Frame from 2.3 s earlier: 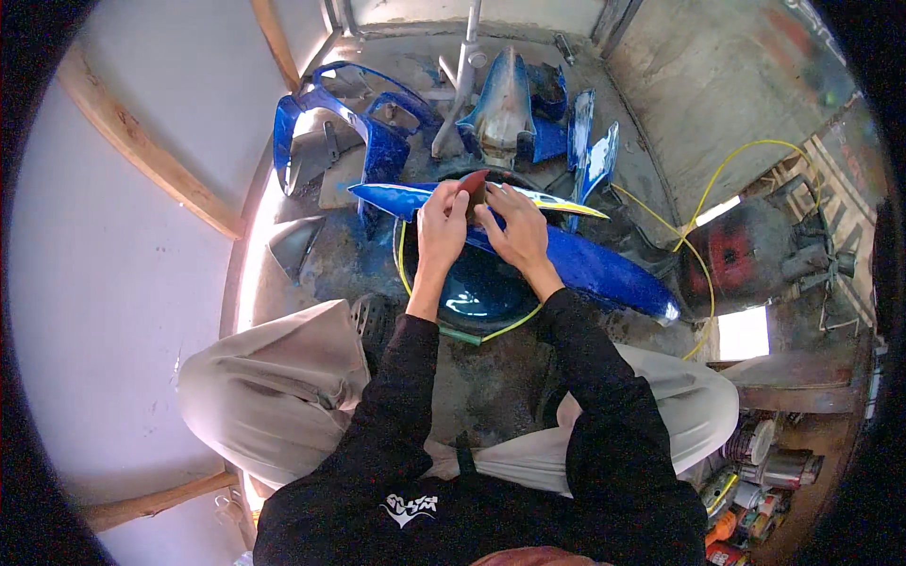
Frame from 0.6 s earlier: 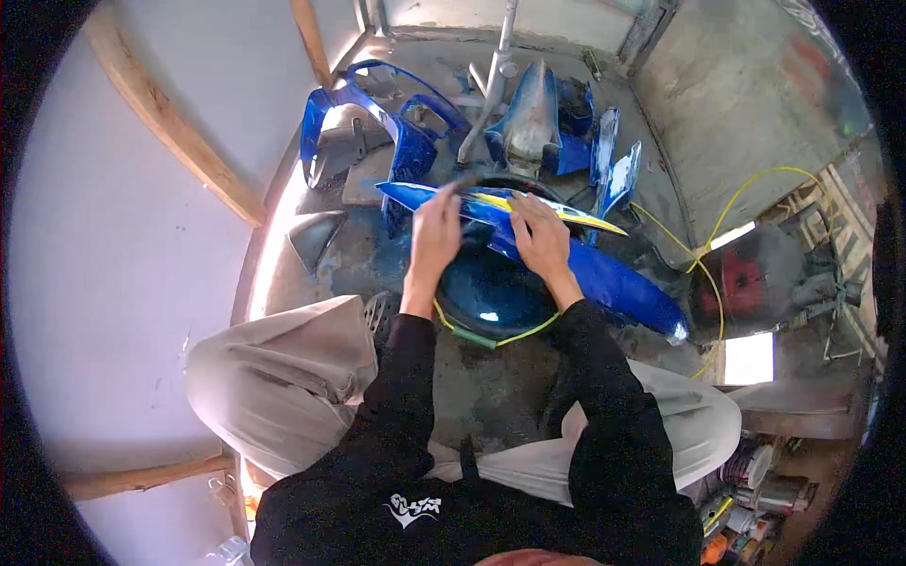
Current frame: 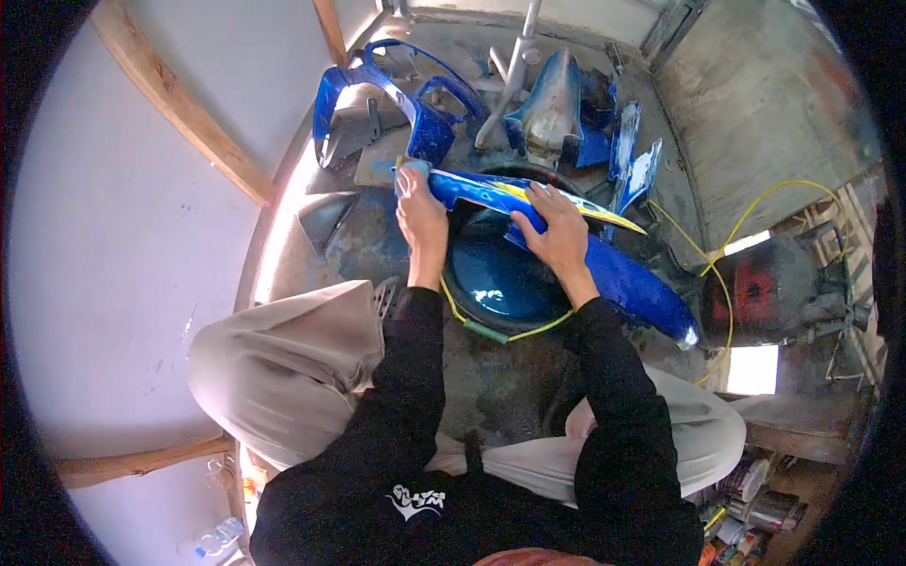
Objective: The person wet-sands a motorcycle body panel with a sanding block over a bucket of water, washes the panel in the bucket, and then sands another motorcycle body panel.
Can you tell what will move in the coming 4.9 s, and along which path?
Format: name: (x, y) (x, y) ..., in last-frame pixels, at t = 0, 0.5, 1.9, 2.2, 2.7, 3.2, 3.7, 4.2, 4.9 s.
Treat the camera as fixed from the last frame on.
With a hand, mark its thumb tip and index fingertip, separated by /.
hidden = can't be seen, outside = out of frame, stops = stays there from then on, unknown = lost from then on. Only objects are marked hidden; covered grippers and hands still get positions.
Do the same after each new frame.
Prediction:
small sanding block: (415, 171) (434, 188) (409, 165) (415, 169) (416, 174) (415, 170) (412, 166) (436, 189) (437, 187)
left hand: (435, 199)/(424, 176) (435, 198)/(425, 178) (417, 182)/(418, 168) (419, 184)/(419, 167) (417, 185)/(420, 171) (418, 180)/(419, 166) (426, 185)/(427, 172) stops

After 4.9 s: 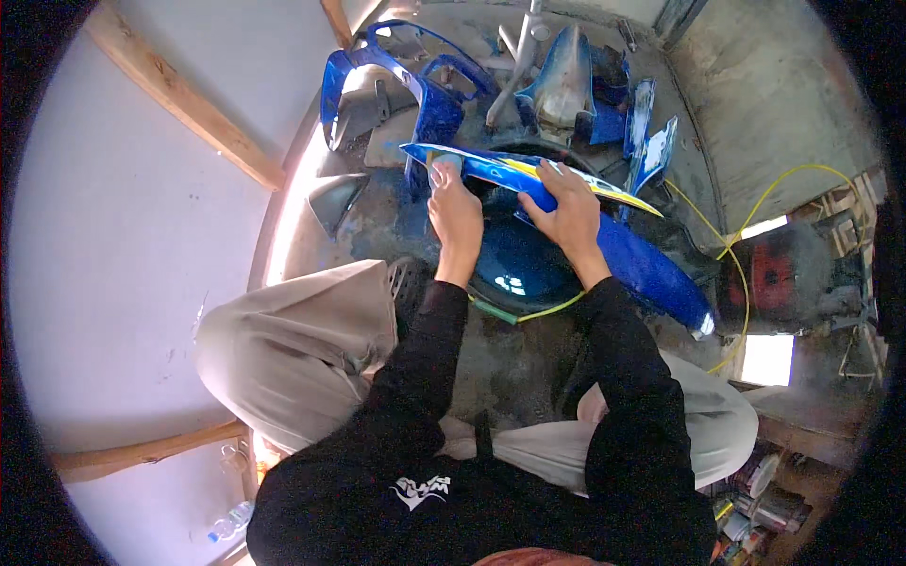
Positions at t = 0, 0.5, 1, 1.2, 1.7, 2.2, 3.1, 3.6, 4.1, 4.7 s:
small sanding block: (446, 166) (419, 142) (425, 152) (427, 151) (414, 142) (444, 167) (405, 145) (434, 158) (439, 156) (422, 147)

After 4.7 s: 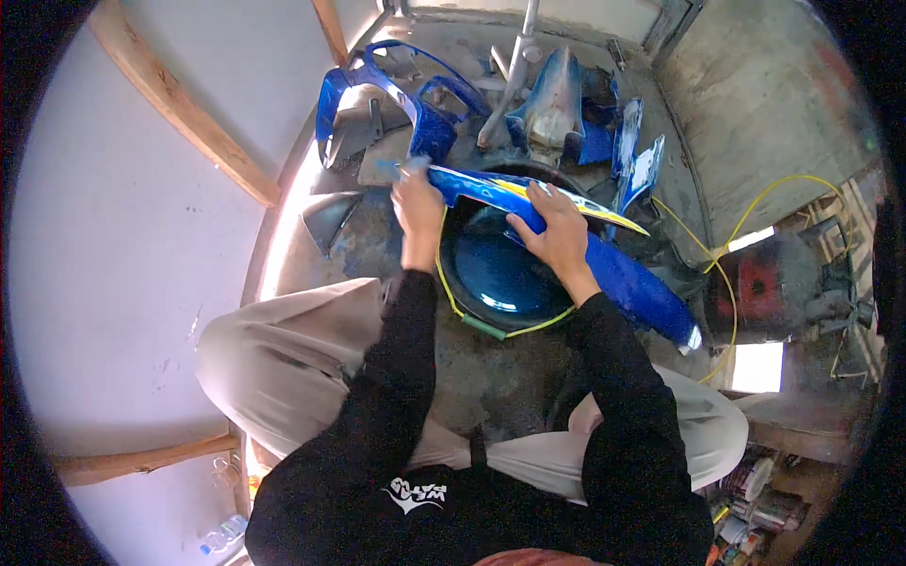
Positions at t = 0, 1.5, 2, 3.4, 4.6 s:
small sanding block: (416, 167) (404, 160) (440, 185) (480, 178) (455, 190)
left hand: (428, 180)/(422, 170) (421, 174)/(418, 162) (433, 189)/(426, 173) (480, 199)/(481, 169) (455, 203)/(448, 188)
right hand: (512, 214)/(531, 184) (509, 217)/(531, 184) (509, 216)/(531, 183) (533, 207)/(533, 185) (532, 207)/(533, 185)

